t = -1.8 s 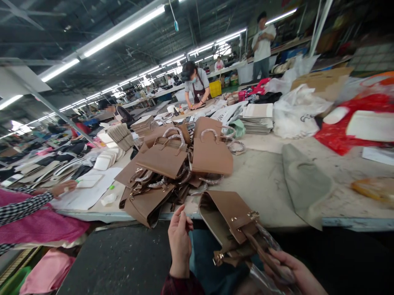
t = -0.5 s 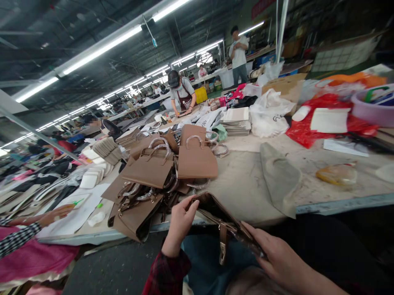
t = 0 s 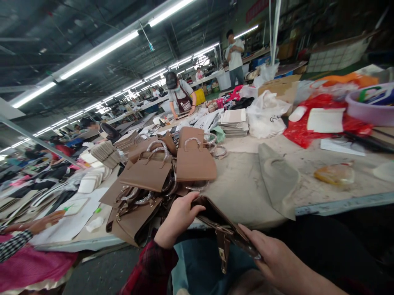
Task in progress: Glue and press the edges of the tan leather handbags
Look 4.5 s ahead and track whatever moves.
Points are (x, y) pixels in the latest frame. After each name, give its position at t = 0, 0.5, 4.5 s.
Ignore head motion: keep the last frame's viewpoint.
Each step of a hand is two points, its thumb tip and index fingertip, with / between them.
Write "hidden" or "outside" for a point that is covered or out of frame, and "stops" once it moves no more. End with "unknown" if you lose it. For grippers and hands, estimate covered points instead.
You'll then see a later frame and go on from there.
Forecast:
tan leather handbag: (195, 161) (195, 161) (203, 167)
left hand: (201, 203)/(204, 197) (201, 203)/(200, 204) (203, 192)/(207, 197)
right hand: (258, 258)/(237, 228) (259, 240)/(242, 219) (269, 217)/(262, 199)

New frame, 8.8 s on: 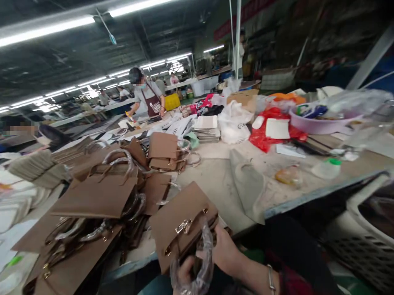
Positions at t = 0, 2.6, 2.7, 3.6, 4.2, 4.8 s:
tan leather handbag: (183, 225) hidden hidden (203, 175) stops
small glue squeeze bottle with red nozzle: (288, 176) (288, 176) (288, 176) (239, 205) (207, 243) (209, 253)
right hand: (196, 254)/(203, 238) (259, 209)/(253, 205) (285, 184)/(281, 177) (247, 230)/(250, 200) outside/(217, 238) outside/(201, 278)

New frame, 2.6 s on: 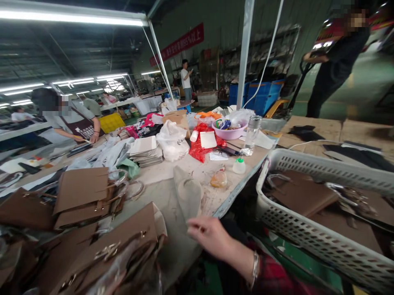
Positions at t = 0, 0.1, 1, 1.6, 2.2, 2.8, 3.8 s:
small glue squeeze bottle with red nozzle: (219, 179) (219, 179) (179, 234) outside outside outside (217, 183)
right hand: (191, 233)/(188, 229) (211, 193)/(209, 187) (174, 273)/(174, 231) outside outside outside (205, 189)/(215, 173)

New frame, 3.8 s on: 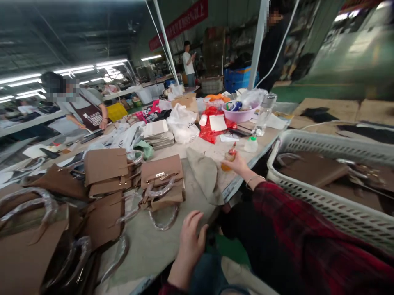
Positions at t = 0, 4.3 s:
small glue squeeze bottle with red nozzle: (228, 161) (184, 293)
left hand: (203, 222)/(203, 213) outside

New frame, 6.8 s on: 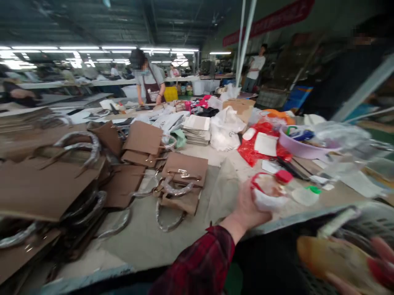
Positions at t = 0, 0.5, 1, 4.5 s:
small glue squeeze bottle with red nozzle: hidden hidden (149, 241) (143, 231)
large glue bottle wrapped in white plastic: hidden (264, 200) (237, 222) outside

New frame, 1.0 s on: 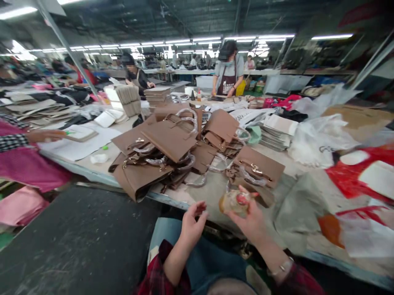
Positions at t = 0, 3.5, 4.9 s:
small glue squeeze bottle with red nozzle: (236, 202) (215, 195) (215, 195)
large glue bottle wrapped in white plastic: (360, 232) (280, 257) (386, 246)
left hand: (206, 213)/(205, 204) (279, 280)/(291, 230) outside

